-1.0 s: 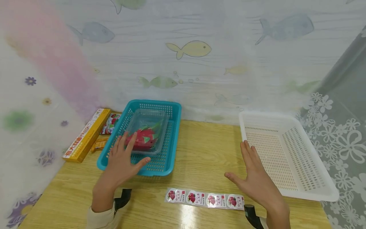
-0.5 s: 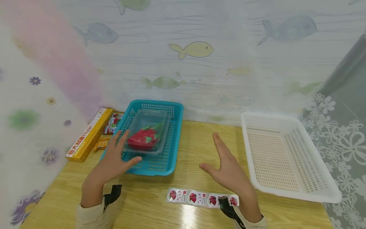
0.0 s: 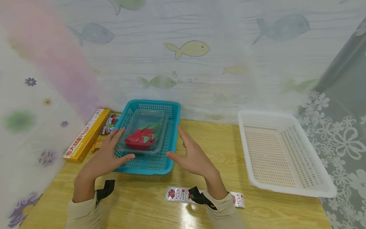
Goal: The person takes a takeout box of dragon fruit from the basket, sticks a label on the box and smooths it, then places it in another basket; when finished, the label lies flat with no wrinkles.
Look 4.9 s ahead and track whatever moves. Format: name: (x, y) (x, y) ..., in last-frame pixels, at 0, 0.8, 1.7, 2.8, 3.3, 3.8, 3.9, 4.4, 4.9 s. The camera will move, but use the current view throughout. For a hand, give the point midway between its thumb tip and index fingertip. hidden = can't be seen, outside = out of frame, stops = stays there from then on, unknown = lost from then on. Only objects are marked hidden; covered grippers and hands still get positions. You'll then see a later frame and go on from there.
left hand: (128, 141) (131, 134) (134, 133) (137, 141) stops
right hand: (170, 138) (155, 126) (153, 119) (150, 130) (151, 131) unknown

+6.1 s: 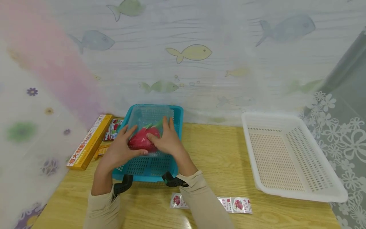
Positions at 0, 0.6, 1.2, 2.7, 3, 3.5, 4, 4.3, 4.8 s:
clear plastic takeout box of dragon fruit: (149, 130) (159, 129) (164, 129) (201, 135) (205, 136) (210, 137) (209, 139) stops
left hand: (141, 137) (149, 137) (157, 136) (193, 143) (199, 144) (203, 146) (203, 148) stops
right hand: (156, 124) (165, 124) (173, 124) (209, 130) (215, 132) (219, 133) (218, 134) unknown

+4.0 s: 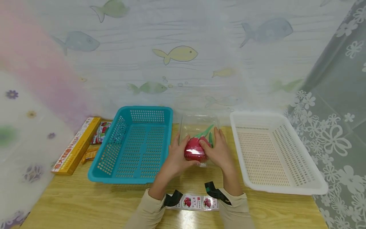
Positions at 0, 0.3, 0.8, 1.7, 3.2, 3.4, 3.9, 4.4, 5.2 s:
left hand: (193, 148) (194, 148) (194, 149) (195, 151) (195, 152) (195, 152) (195, 152) (189, 151) (163, 174)

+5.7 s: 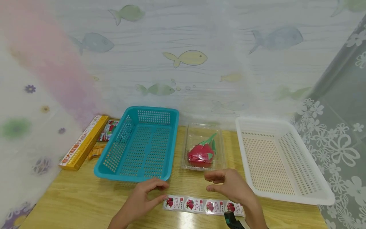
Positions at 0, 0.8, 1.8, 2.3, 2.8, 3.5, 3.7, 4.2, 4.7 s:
strip of dragon fruit stickers: (204, 206) (204, 206) (204, 206) (203, 207) (205, 205) (205, 199) (201, 200) (196, 177) (191, 171)
single dragon fruit label: (174, 203) (174, 203) (174, 203) (174, 204) (177, 201) (190, 182) (191, 171) (199, 151) (194, 146)
left hand: (167, 192) (170, 201) (170, 202) (171, 203) (174, 198) (187, 172) (187, 160) (196, 156) (195, 157)
right hand: (202, 182) (202, 193) (201, 198) (199, 197) (193, 199) (198, 193) (196, 189) (196, 172) (195, 164)

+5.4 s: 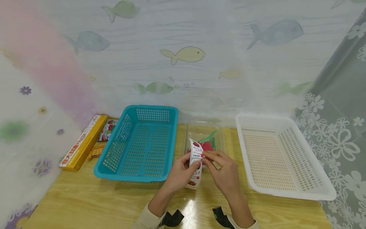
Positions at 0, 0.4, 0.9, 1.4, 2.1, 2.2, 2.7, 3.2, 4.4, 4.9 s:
right hand: (200, 157) (200, 157) (200, 158) (201, 158) (202, 159) (202, 159) (204, 158) (208, 157) (203, 156) (205, 157)

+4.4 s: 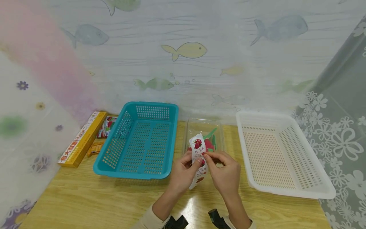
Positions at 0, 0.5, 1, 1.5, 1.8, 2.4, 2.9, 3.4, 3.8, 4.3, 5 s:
strip of dragon fruit stickers: (199, 169) (201, 168) (201, 168) (200, 168) (199, 168) (195, 173) (195, 167) (197, 167) (198, 167) (196, 169) (206, 186)
single dragon fruit label: (198, 146) (200, 149) (200, 149) (201, 148) (201, 148) (197, 155) (197, 157) (200, 150) (202, 154) (202, 159) (212, 162)
left hand: (202, 157) (203, 159) (203, 160) (203, 159) (201, 156) (196, 154) (196, 155) (199, 157) (198, 157) (197, 156) (211, 171)
right hand: (203, 154) (205, 155) (205, 157) (206, 160) (203, 158) (201, 158) (198, 158) (202, 156) (202, 158) (203, 160) (216, 167)

